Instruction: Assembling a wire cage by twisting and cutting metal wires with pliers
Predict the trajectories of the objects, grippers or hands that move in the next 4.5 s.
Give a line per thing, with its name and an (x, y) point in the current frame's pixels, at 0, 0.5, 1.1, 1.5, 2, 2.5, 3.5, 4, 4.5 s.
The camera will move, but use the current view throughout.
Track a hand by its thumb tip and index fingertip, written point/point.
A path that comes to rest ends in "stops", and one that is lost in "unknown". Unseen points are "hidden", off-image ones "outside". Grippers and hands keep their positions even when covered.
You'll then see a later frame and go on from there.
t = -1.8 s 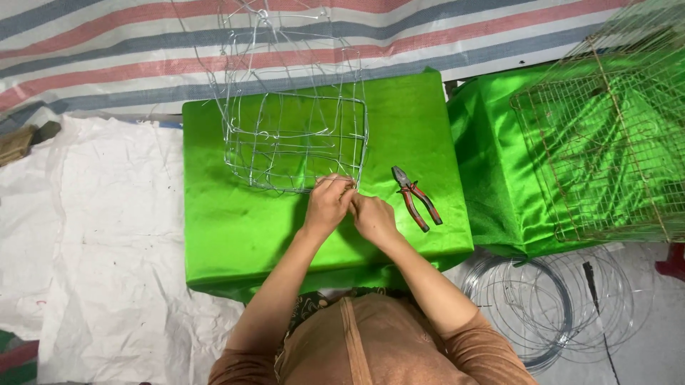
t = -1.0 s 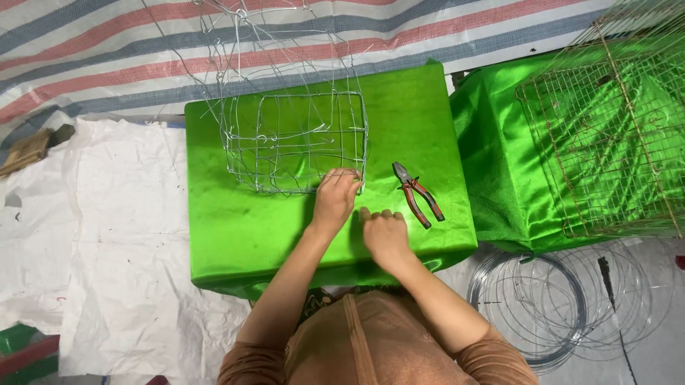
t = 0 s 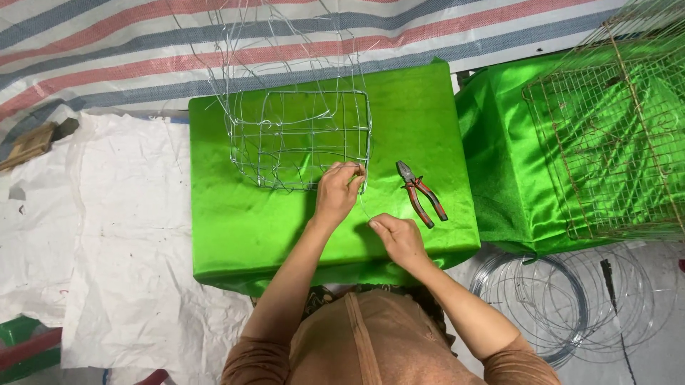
silver wire cage frame: (298, 105) (295, 103) (300, 106) (300, 106) (291, 108) (282, 108) (269, 104) stops
red and black pliers: (416, 188) (416, 188) (416, 188) (416, 188) (414, 186) (429, 196) (364, 181) (362, 178) (374, 183)
thin silver wire strand: (368, 215) (370, 206) (385, 181) (382, 170) (405, 150) stops
left hand: (364, 177)/(364, 175) (362, 179)/(363, 179) (364, 192)/(362, 192) (357, 190)/(358, 187) (347, 188)/(350, 181) (340, 182)/(342, 180) (320, 178)/(323, 163) (322, 182)/(327, 168) (326, 180)/(331, 169)
right hand: (374, 223)/(370, 227) (374, 213)/(397, 230) (393, 174)/(420, 178) (387, 160)/(415, 157) (411, 212)/(422, 199) (433, 206)/(433, 212) (377, 189)/(366, 180) (379, 177)/(366, 171) (384, 188)/(382, 179)

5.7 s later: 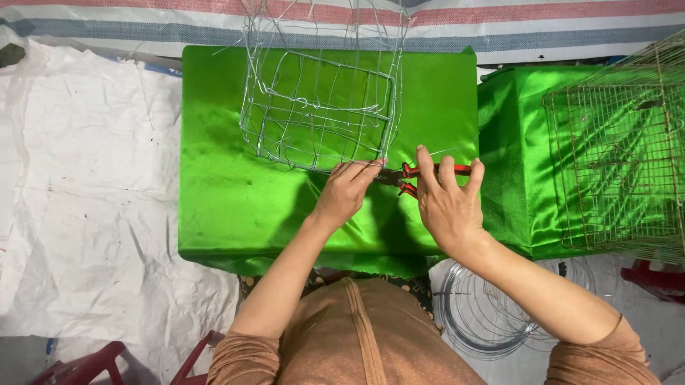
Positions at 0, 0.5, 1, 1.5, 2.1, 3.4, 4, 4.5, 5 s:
silver wire cage frame: (321, 86) (328, 84) (328, 85) (327, 85) (326, 92) (329, 95) (328, 98) (334, 98) (319, 104)
red and black pliers: (408, 180) (413, 180) (411, 179) (413, 181) (411, 181) (412, 178) (413, 177) (417, 178) (414, 192)
left hand: (371, 175)/(383, 162) (373, 178)/(389, 166) (369, 180)/(385, 168) (369, 181)/(384, 167) (369, 182)/(384, 170) (372, 179)/(389, 167) (339, 191)/(341, 185) (369, 181)/(370, 181) (367, 177)/(372, 178)
right hand: (430, 188)/(432, 183) (431, 189)/(433, 185) (434, 186)/(431, 184) (431, 190)/(431, 188) (433, 189)/(432, 187) (432, 183)/(426, 176) (427, 182)/(426, 175) (432, 185)/(430, 178) (423, 224)/(413, 196)

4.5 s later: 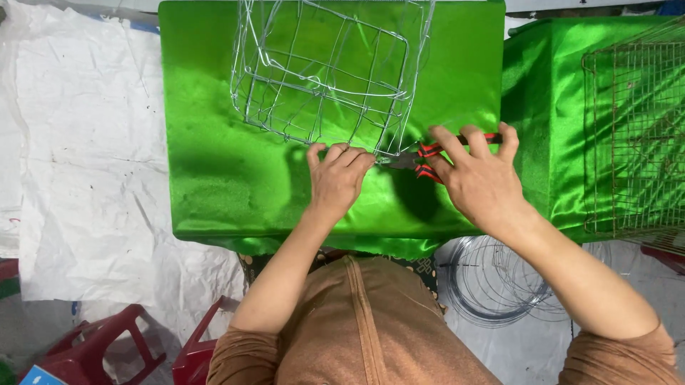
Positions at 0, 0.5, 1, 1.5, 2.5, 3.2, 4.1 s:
silver wire cage frame: (330, 64) (310, 74) (312, 73) (318, 76) (315, 72) (322, 75) (311, 83)
red and black pliers: (424, 160) (421, 173) (407, 174) (411, 173) (404, 167) (405, 170) (422, 181)
left hand: (371, 161)/(372, 162) (367, 161)/(372, 161) (366, 162)/(371, 163) (368, 163)/(372, 165) (364, 164)/(364, 166) (364, 164)/(364, 169) (335, 174)/(338, 168)
right hand: (441, 169)/(439, 160) (430, 208)/(420, 178) (417, 204)/(398, 177) (426, 197)/(415, 180) (409, 182)/(412, 176) (407, 176)/(414, 176) (429, 199)/(427, 181)

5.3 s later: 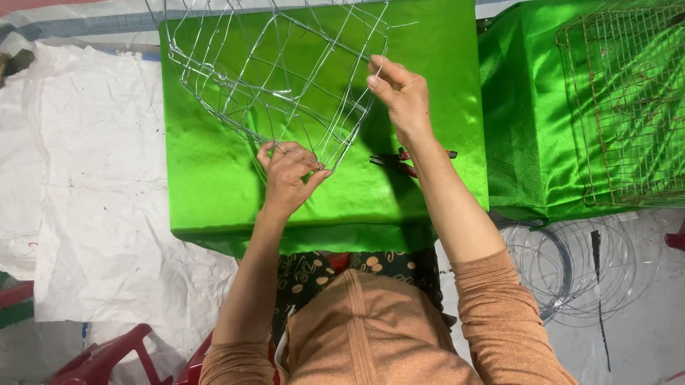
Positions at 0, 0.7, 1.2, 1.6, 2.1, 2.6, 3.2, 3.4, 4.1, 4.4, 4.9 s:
silver wire cage frame: (280, 70) (281, 79) (288, 80) (279, 86) (295, 85) (308, 84) (292, 68) (292, 68) (294, 51) (288, 46) (284, 46)
thin silver wire strand: (377, 75) (331, 132) (332, 147) hidden hidden hidden hidden hidden hidden hidden hidden
left hand: (330, 172)/(319, 170) (327, 166)/(322, 168) (329, 172)/(322, 175) (318, 172)/(313, 165) (248, 149)/(241, 134) (281, 138)/(283, 130) (250, 145)/(217, 135) (277, 175)/(267, 162) (309, 166)/(306, 157) (303, 160)/(305, 144) (299, 147)/(307, 135)
right hand: (367, 81)/(375, 56) (339, 145)/(341, 133) (341, 159)/(357, 153) (346, 143)/(343, 131) (360, 182)/(354, 178) (370, 168)/(363, 163) (345, 195)/(337, 191) (347, 186)/(336, 184) (300, 136)/(302, 147) (301, 152)/(292, 137) (307, 115)/(303, 108)

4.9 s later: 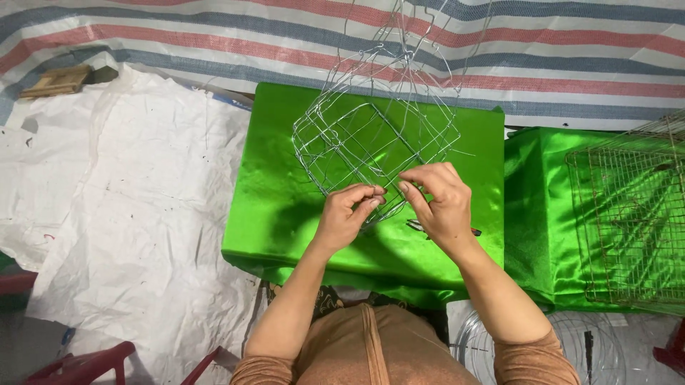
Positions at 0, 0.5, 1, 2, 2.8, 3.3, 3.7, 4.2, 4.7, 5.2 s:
silver wire cage frame: (377, 126) (378, 127) (379, 129) (384, 142) (391, 138) (391, 138) (391, 138) (384, 136) stops
left hand: (377, 200)/(386, 193) (380, 203)/(384, 199) (379, 203)/(386, 204) (343, 210)/(346, 198) (285, 200)/(271, 189) (291, 203)/(276, 189) (380, 219)/(376, 205) (398, 206)/(408, 198) (388, 196)/(398, 198) (381, 190)/(394, 197)
right hand: (399, 180)/(398, 175) (383, 179)/(385, 172) (382, 178)/(382, 184) (389, 214)/(389, 198) (407, 242)/(405, 235) (420, 235)/(418, 230) (398, 207)/(409, 195) (402, 195)/(401, 195) (407, 195)/(398, 197) (402, 198)/(400, 191)

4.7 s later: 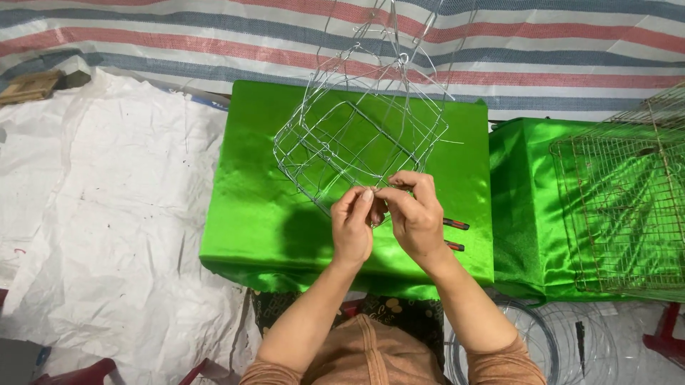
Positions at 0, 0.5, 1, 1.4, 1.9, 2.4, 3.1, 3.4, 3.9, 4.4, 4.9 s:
silver wire cage frame: (361, 128) (360, 131) (360, 129) (354, 126) (354, 131) (343, 126) (343, 130) (344, 131) (344, 129) (341, 122) (342, 123)
left hand: (370, 193)/(381, 195) (362, 187)/(376, 193) (360, 190)/(374, 193) (346, 180)/(362, 183) (329, 182)/(345, 189) (304, 167)/(318, 174) (303, 170)/(317, 179) (303, 168)/(317, 177) (304, 165)/(317, 173) (289, 148)/(301, 151) (279, 155)/(286, 158)
right hand: (389, 190)/(379, 194) (384, 195)/(381, 186) (381, 198)/(378, 193) (411, 216)/(410, 209) (421, 228)/(419, 222) (418, 207)/(413, 200) (401, 157)/(398, 148) (395, 157)/(396, 132) (411, 158)/(409, 133) (435, 184)/(437, 166) (435, 206)/(437, 193)

